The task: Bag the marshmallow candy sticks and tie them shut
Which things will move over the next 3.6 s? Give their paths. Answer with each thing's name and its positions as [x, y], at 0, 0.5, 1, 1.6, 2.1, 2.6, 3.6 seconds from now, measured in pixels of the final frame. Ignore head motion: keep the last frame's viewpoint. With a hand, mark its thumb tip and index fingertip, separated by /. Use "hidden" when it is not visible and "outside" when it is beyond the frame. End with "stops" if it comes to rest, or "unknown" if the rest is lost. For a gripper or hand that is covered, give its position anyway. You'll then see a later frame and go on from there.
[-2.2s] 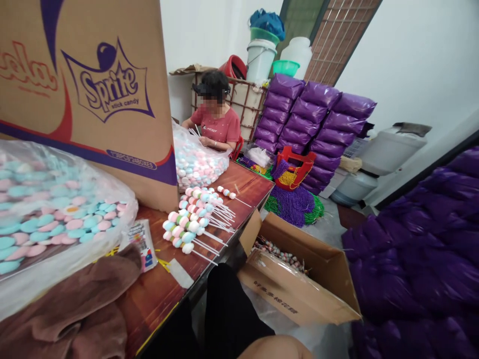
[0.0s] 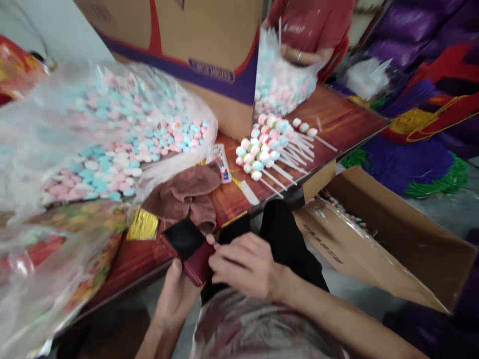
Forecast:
maroon flip phone: [189, 249] [183, 303] [187, 328] outside [181, 356] hidden hidden
left hand: [178, 259]/[203, 246] [183, 312]/[189, 305] [194, 338]/[193, 323] outside/[191, 351] [193, 352]/[190, 318] [202, 347]/[190, 310] [204, 284]/[211, 267]
right hand: [217, 276]/[212, 263] [231, 288]/[238, 282] outside [200, 357]/outside [192, 354]/[194, 345] [200, 314]/[196, 316] [218, 291]/[219, 285]

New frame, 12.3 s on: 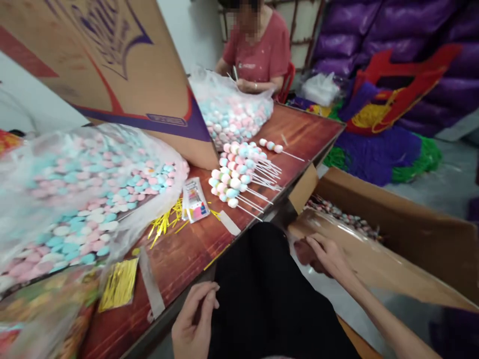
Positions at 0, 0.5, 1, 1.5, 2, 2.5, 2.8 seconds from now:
brown cloth: [307, 252] [203, 290] [54, 229] [108, 221] stops
small printed clear candy bag: [195, 199] [195, 199] [195, 199] [195, 199] [197, 203] [186, 219] [187, 237]
left hand: [216, 292]/[220, 286] [213, 289]/[204, 255] [78, 230]/[42, 221] [185, 223]/[190, 216] [190, 206]/[192, 208] [178, 231]/[181, 236] [169, 241]/[185, 233]
right hand: [310, 236]/[306, 243] [193, 264]/[187, 256] [194, 250]/[185, 243] [201, 220]/[198, 214] [204, 218]/[199, 212] [181, 226]/[188, 228] [179, 239]/[192, 239]

